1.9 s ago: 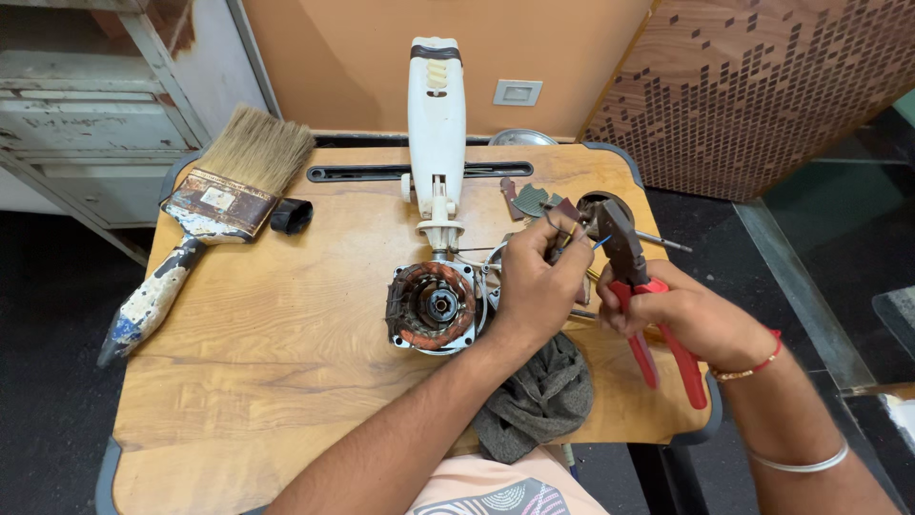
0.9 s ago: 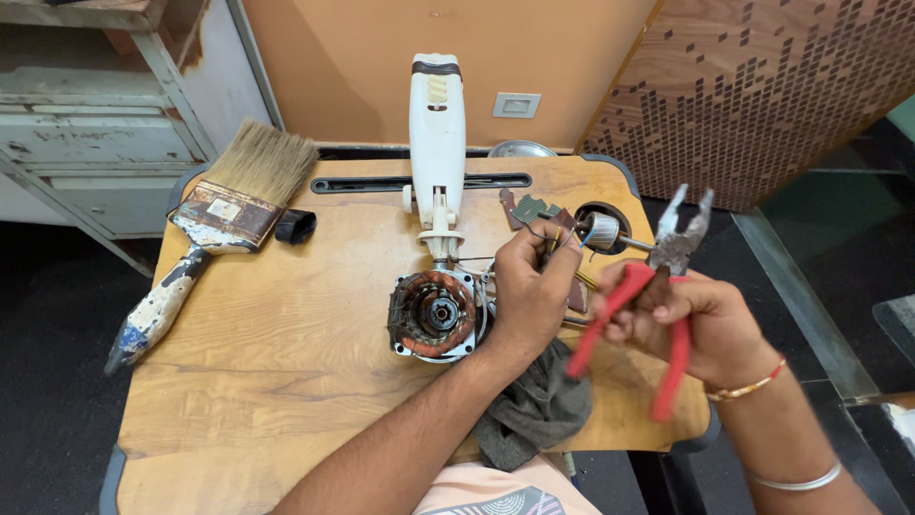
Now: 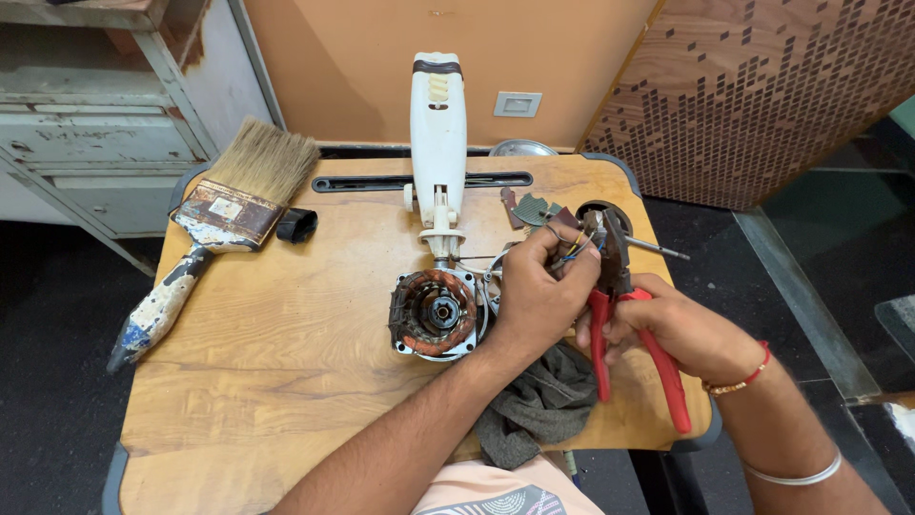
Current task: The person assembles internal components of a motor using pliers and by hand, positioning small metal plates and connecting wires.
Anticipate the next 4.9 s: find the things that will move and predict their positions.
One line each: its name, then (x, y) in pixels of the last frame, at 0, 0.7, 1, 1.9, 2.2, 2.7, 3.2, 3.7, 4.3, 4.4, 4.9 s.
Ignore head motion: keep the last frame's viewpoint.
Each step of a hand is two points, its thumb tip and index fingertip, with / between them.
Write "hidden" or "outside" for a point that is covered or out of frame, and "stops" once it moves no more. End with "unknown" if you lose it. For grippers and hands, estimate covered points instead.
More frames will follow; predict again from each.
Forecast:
red-handled pliers: (618, 292) (624, 298) (623, 294) (596, 283) (613, 282) (685, 267) (706, 249) (595, 170) (596, 160) (602, 169) (602, 169)
white cable with coloured wire ends: (572, 250) (576, 255) (579, 260) (529, 228) (527, 222) (548, 220) (554, 227) (556, 257) (552, 274) (551, 279) (578, 295)
left hand: (592, 250)/(590, 257) (595, 258)/(589, 263) (597, 266)/(586, 280) (556, 193)/(557, 240) (552, 187)/(576, 232) (563, 221)/(564, 248) (572, 230)/(577, 252) (574, 257)/(572, 259) (575, 273)/(581, 278) (577, 277)/(582, 279) (597, 302)/(592, 289)
right hand: (615, 328)/(585, 333) (615, 326)/(610, 331) (619, 328)/(606, 318) (572, 286)/(564, 284) (589, 300)/(580, 282) (696, 289)/(625, 277) (694, 261)/(683, 257) (597, 196)/(589, 161) (596, 179)/(597, 146) (615, 182)/(606, 160) (600, 304)/(597, 279)

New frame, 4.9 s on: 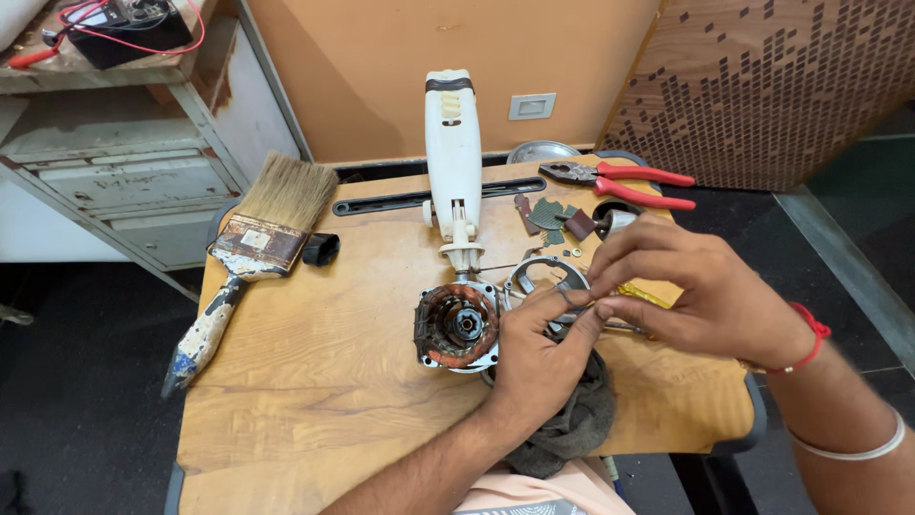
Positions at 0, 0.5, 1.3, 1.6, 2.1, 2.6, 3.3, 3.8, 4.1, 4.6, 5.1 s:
white cable with coloured wire ends: (582, 306) (581, 305) (584, 309) (585, 305) (579, 304) (573, 298) (584, 297) (589, 293) (578, 287) (571, 295) (565, 290)
left hand: (603, 311)/(598, 298) (598, 310)/(599, 297) (603, 311)/(592, 309) (597, 310)/(592, 302) (597, 308)/(593, 293) (592, 300)/(592, 287) (594, 306)/(588, 287) (591, 301)/(594, 295) (565, 285)/(567, 277) (570, 299)/(561, 243) (573, 307)/(566, 233)
right hand: (603, 314)/(597, 290) (634, 273)/(633, 252) (610, 315)/(600, 287) (614, 304)/(617, 290) (627, 295)/(627, 269) (655, 266)/(647, 261) (614, 297)/(613, 287) (620, 291)/(614, 283) (611, 289)/(606, 280) (599, 302)/(599, 259) (578, 302)/(579, 280)

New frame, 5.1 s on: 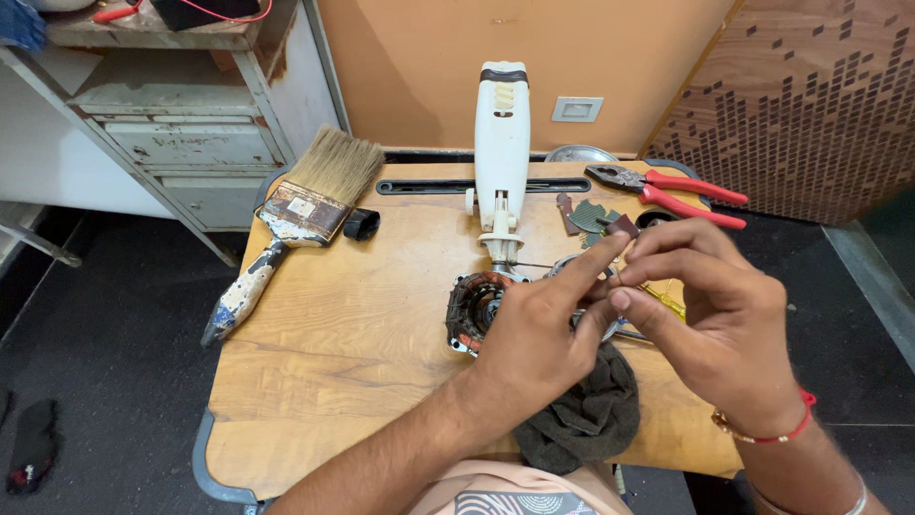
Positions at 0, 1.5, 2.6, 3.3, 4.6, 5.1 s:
white cable with coloured wire ends: (609, 286) (614, 298) (604, 298) stops
left hand: (616, 304)/(618, 230) (589, 294)/(573, 229) (601, 308)/(588, 193) (601, 308)/(593, 199) (600, 313)/(596, 211) (598, 312)/(601, 213)
right hand: (621, 300)/(626, 278) (663, 243)/(653, 235) (614, 301)/(608, 278) (616, 299)/(609, 285) (616, 298)/(615, 290) (609, 303)/(612, 295)

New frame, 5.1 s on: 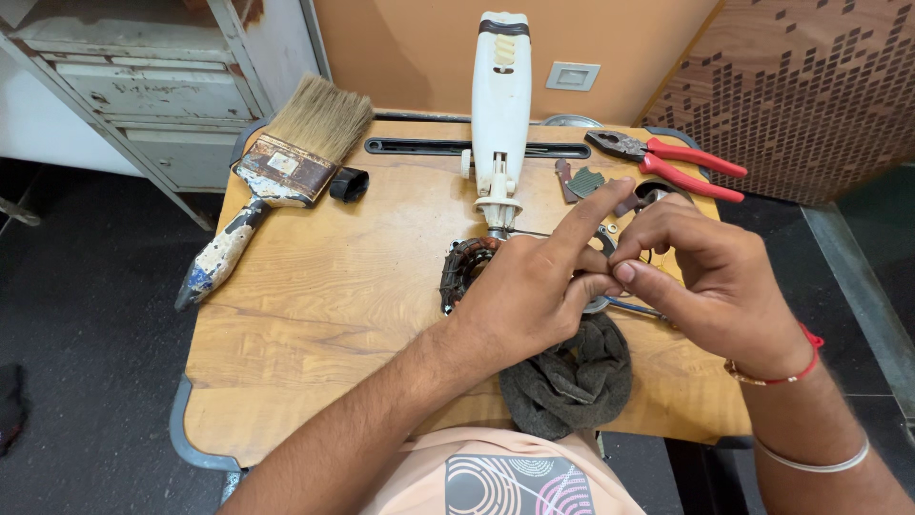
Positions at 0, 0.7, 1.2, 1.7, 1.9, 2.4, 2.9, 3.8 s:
white cable with coloured wire ends: (615, 275) (618, 273) (620, 271) (616, 262) (617, 260) (615, 258) (622, 260) (607, 255)
left hand: (609, 284)/(622, 178) (612, 283)/(620, 177) (611, 272)/(623, 195) (607, 250)/(609, 237) (612, 251)/(607, 240) (605, 242)/(602, 240) (607, 244)/(604, 242) (601, 241)/(600, 238)
right hand: (621, 275)/(625, 267) (626, 271)/(628, 264) (635, 251)/(630, 252) (631, 239)/(629, 239) (629, 239)/(627, 236) (628, 242)/(627, 237) (652, 251)/(657, 244) (618, 251)/(624, 241)

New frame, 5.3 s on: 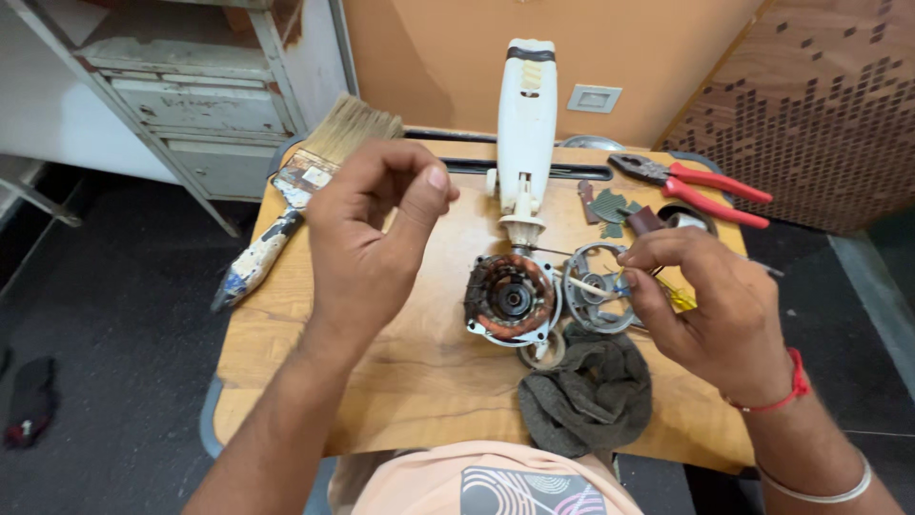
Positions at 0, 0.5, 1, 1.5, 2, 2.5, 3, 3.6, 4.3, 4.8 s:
white cable with coloured wire ends: (609, 283) (575, 284) (543, 259) (536, 262) (534, 259) (535, 258) (547, 278) stops
left hand: (438, 178)/(436, 177) (528, 259)/(531, 250) (523, 257)/(528, 249) (523, 266)/(529, 260) (524, 259)/(537, 254) (517, 257)/(523, 248) (520, 271)/(524, 261) (520, 266)/(517, 259) stops
right hand: (632, 267)/(642, 261) (586, 282)/(596, 267) (549, 266)/(555, 252) (540, 254)/(544, 244) (540, 245)/(545, 244) (549, 253)/(556, 243) (547, 250)/(548, 248) (550, 248)/(561, 251) (565, 256)/(560, 256) (567, 259)/(560, 247)

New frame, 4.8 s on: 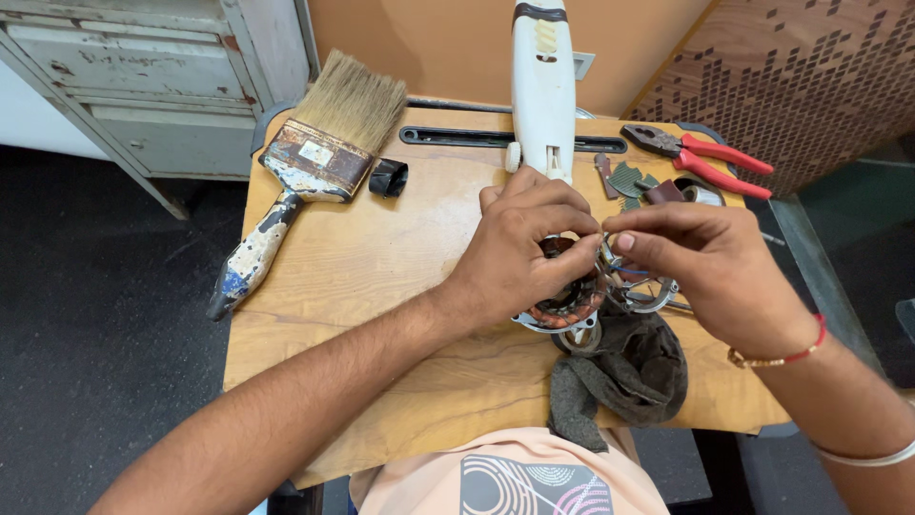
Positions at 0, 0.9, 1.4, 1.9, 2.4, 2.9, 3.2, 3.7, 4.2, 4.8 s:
white cable with coloured wire ends: (610, 257) (613, 262) (619, 272) (617, 293) (612, 269) (609, 261) (606, 261) (593, 251) (608, 265) (598, 250)
right hand: (629, 243)/(615, 229) (617, 211)/(613, 199) (653, 295)/(644, 267) (656, 326)/(645, 313) (607, 262)/(598, 240) (610, 247)/(603, 227) (614, 255)/(608, 233) (637, 245)/(602, 238) (643, 255)/(641, 233) (608, 250)/(607, 226)

